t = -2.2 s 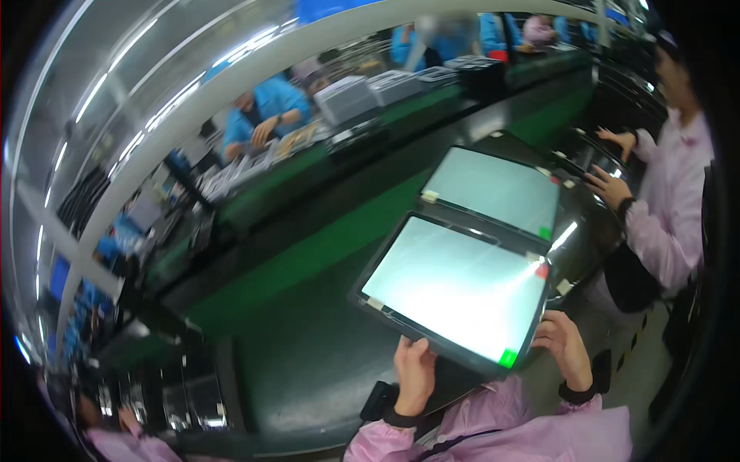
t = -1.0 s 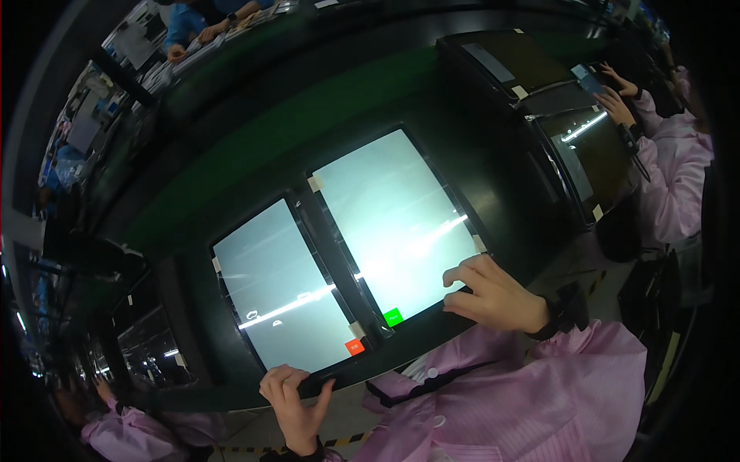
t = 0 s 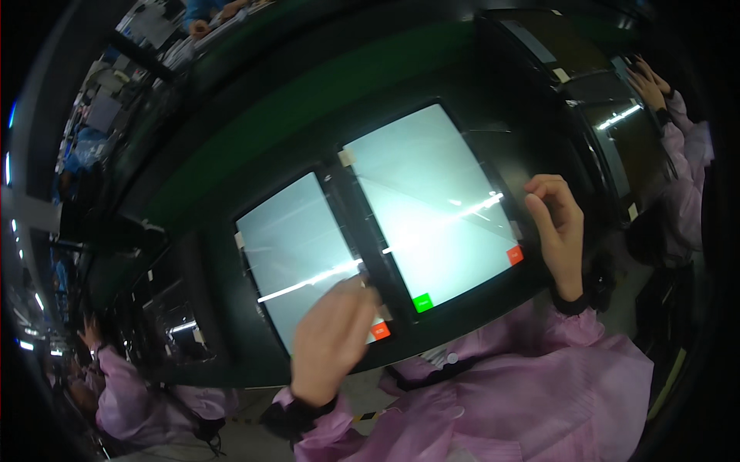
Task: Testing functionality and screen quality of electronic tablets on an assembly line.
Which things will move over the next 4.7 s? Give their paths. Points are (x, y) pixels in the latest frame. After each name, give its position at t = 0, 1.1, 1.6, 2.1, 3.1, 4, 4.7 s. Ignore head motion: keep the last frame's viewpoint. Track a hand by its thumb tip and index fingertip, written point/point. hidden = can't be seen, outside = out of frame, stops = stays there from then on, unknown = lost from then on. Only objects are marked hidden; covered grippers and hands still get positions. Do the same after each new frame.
left hand: (363, 311)/(367, 292) (264, 300)/(246, 275) (261, 299)/(245, 275) (252, 272)/(236, 245) (299, 313)/(284, 281) (271, 277)/(255, 245) (255, 265)/(235, 232)
right hand: (530, 201)/(534, 200) (453, 200)/(434, 172) (458, 197)/(432, 176) (408, 171)/(382, 152) (460, 213)/(431, 189) (405, 187)/(384, 164) (460, 226)/(438, 195)

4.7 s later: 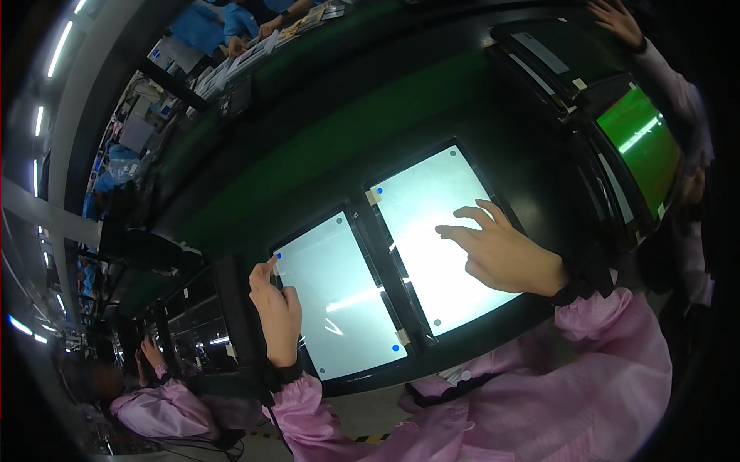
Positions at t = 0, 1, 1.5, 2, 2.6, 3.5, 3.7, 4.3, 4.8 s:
left hand: (285, 291)/(266, 261) (340, 343)/(324, 310) (296, 333)/(266, 309) (294, 374)/(271, 360) (299, 363)/(276, 346) (301, 375)/(279, 359) (303, 376)/(281, 359) (299, 376)/(290, 366) (301, 379)/(295, 372)
right hand: (469, 257)/(448, 230) (464, 253)/(445, 229) (412, 205)/(389, 189) (491, 262)/(458, 235) (533, 243)/(511, 203) (473, 318)/(452, 294) (468, 349)/(447, 326) (319, 266)/(297, 254) (353, 306)/(337, 291)

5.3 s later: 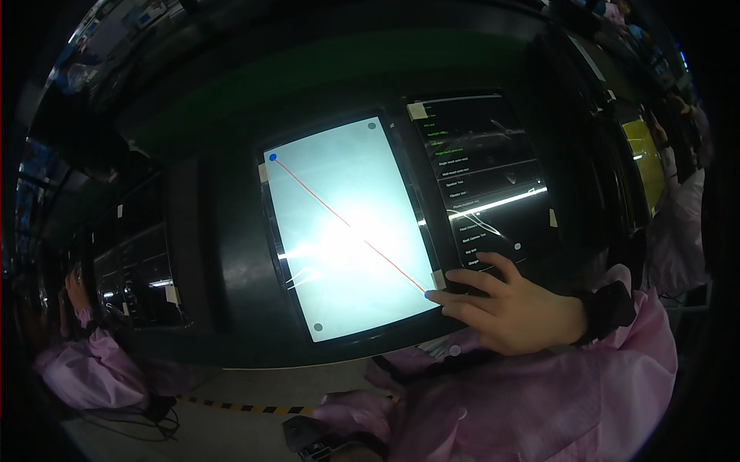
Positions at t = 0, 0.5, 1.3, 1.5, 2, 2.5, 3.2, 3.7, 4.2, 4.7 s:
right hand: (473, 337)/(447, 305) (407, 142)/(385, 118) (383, 233)/(356, 205) (410, 146)/(387, 117) (386, 244)/(359, 217) (366, 347)/(335, 323) (367, 357)/(334, 330) (366, 359)/(337, 336) (541, 191)/(522, 147) (526, 194)/(507, 160)

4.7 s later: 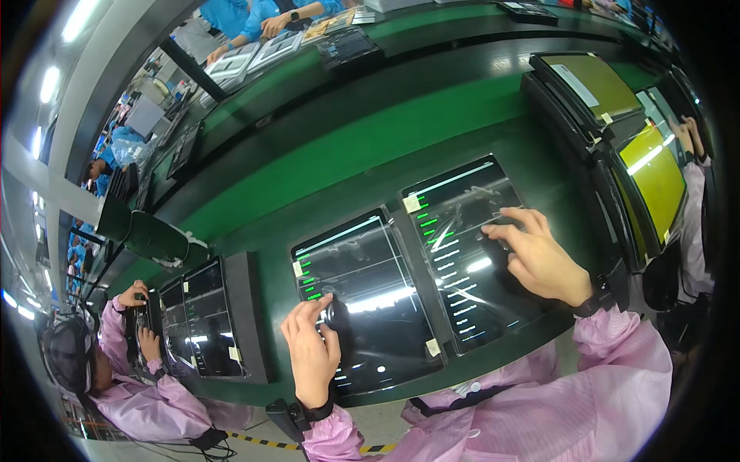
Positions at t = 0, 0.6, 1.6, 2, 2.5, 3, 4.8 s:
left hand: (322, 330)/(319, 303) (358, 253)/(361, 223) (327, 389)/(311, 365) (379, 410)/(364, 382) (372, 308)/(361, 271) (399, 367)/(403, 326) (376, 355)/(370, 321)
right hand: (517, 257)/(494, 230) (433, 226)/(418, 199) (550, 298)/(543, 267) (532, 350)/(527, 315) (457, 255)/(443, 226) (479, 337)/(465, 314) (475, 317)/(467, 292)

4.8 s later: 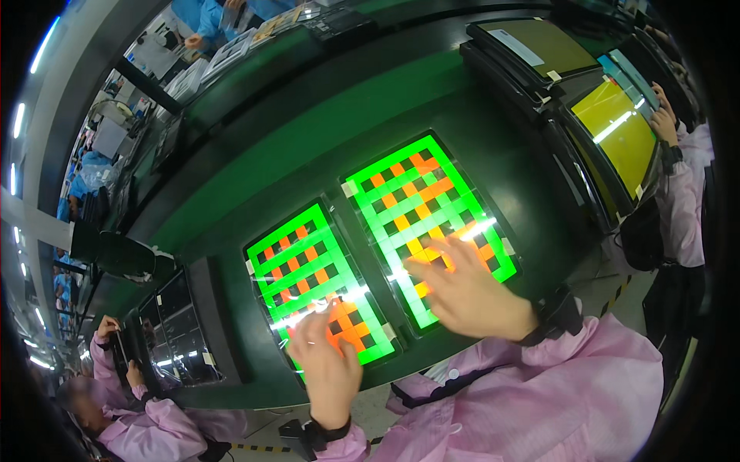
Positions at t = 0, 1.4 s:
left hand: (337, 343)/(325, 309) (319, 411)/(302, 372)
right hand: (431, 295)/(418, 270) (399, 197)/(384, 172)

